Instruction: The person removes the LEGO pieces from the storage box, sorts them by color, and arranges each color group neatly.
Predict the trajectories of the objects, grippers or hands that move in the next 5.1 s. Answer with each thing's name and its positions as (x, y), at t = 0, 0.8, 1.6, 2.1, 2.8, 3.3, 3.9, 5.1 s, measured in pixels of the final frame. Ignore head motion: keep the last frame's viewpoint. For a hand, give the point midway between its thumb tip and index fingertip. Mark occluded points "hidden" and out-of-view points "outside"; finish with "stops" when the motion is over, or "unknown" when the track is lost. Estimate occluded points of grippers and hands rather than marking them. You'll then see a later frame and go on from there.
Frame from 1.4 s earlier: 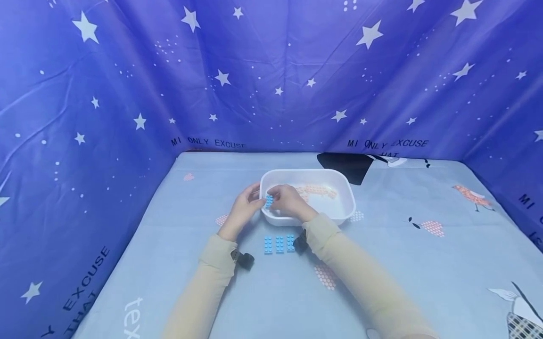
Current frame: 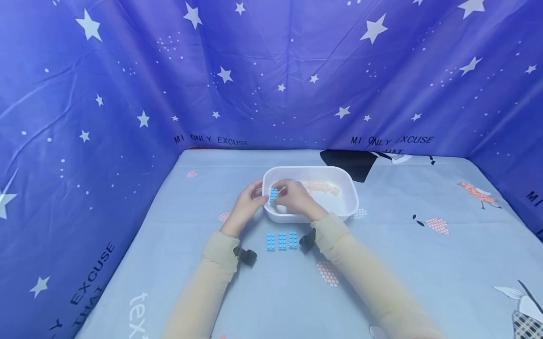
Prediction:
blue rectangular LEGO brick: (274, 194) (285, 191) (300, 208) (303, 224) (304, 234) (304, 238) stops
right hand: (277, 194) (289, 190) (305, 206) (307, 225) (309, 236) (307, 238) (308, 240) (316, 240)

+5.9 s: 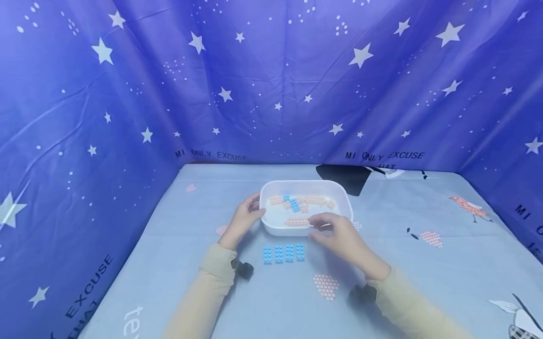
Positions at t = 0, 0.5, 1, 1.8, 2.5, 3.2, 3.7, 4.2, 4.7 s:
right hand: (313, 230) (310, 218) (307, 208) (301, 199) (299, 202) stops

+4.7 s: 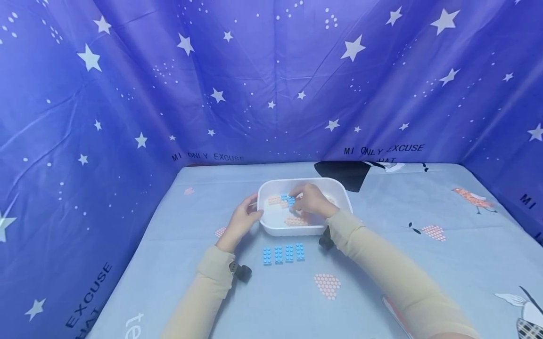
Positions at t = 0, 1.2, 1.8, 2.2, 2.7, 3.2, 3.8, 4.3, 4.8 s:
blue rectangular LEGO brick: (291, 202) (299, 199) (309, 217) (315, 235) (313, 247) (311, 250) stops
right hand: (295, 202) (302, 199) (314, 220) (319, 237) (317, 248) stops

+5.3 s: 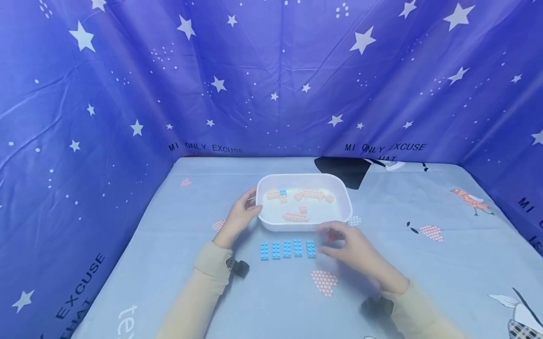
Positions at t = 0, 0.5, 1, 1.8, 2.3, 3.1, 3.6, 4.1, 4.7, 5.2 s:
right hand: (322, 241) (314, 213) (299, 185) (291, 186) (287, 190) stops

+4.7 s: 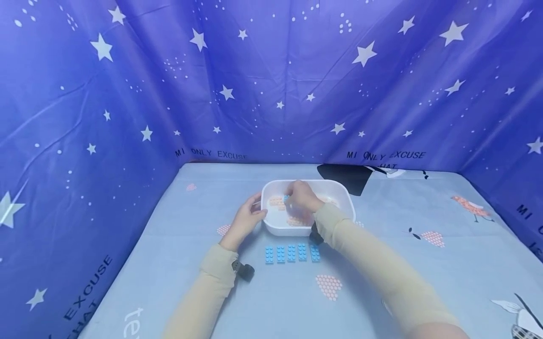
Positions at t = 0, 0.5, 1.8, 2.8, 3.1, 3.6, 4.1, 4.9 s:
small square blue LEGO brick: (287, 197) (288, 197) (320, 216) (329, 238) (328, 242) (327, 248) stops
right hand: (291, 200) (292, 198) (325, 218) (335, 241) (334, 244) (333, 250) (332, 251) (343, 235)

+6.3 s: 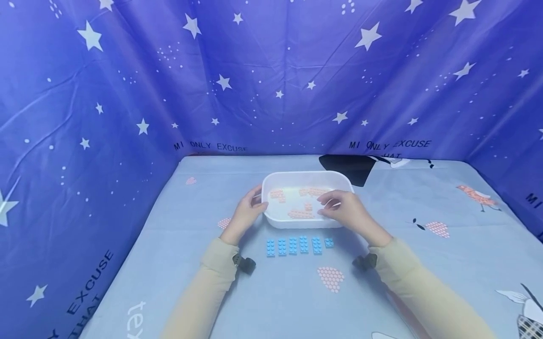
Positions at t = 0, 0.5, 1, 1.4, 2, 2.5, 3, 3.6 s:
long pink LEGO brick: (301, 215) (301, 215) (301, 215) (299, 214) (296, 210) (294, 205) (295, 216) (291, 247)
right hand: (325, 207) (317, 211) (314, 213) (312, 214) (311, 208) (311, 204) (312, 217) (308, 248)

